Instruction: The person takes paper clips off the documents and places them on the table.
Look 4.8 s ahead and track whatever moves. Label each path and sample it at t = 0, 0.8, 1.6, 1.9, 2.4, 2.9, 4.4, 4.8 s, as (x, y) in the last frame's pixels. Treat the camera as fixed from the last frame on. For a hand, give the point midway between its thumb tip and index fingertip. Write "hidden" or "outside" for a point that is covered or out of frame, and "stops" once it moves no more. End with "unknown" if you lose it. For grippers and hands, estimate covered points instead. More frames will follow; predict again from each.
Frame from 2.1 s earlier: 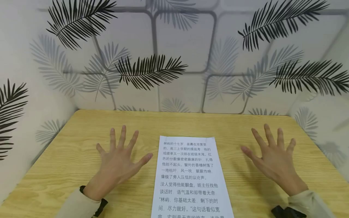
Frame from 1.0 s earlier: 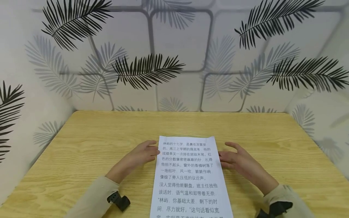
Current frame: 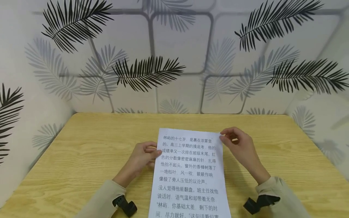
right hand: (218, 133) (212, 124) (214, 129) (216, 130) (219, 128) (219, 127) (218, 120) (219, 119)

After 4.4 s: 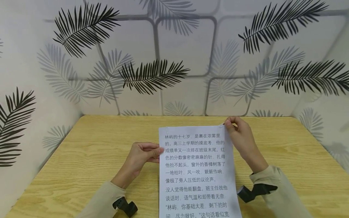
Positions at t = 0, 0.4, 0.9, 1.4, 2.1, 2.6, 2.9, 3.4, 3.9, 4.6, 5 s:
small pale paper clip: (222, 125) (223, 124) (230, 120) hidden hidden hidden hidden (247, 144) stops
right hand: (222, 121) (223, 121) (231, 118) (240, 130) (245, 141) (246, 132) (237, 119) (198, 117) (177, 123) (170, 125) (169, 126)

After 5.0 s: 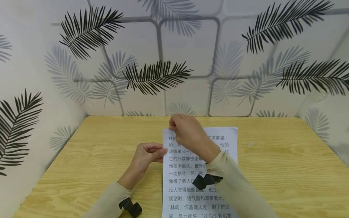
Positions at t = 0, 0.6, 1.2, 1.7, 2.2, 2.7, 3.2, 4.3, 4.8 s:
small pale paper clip: (172, 130) (175, 126) (179, 123) (197, 118) (232, 119) (256, 138) (259, 146) (257, 147) hidden
right hand: (173, 126) (176, 129) (185, 120) (201, 114) (232, 115) (252, 132) (256, 141) (253, 140) (237, 140)

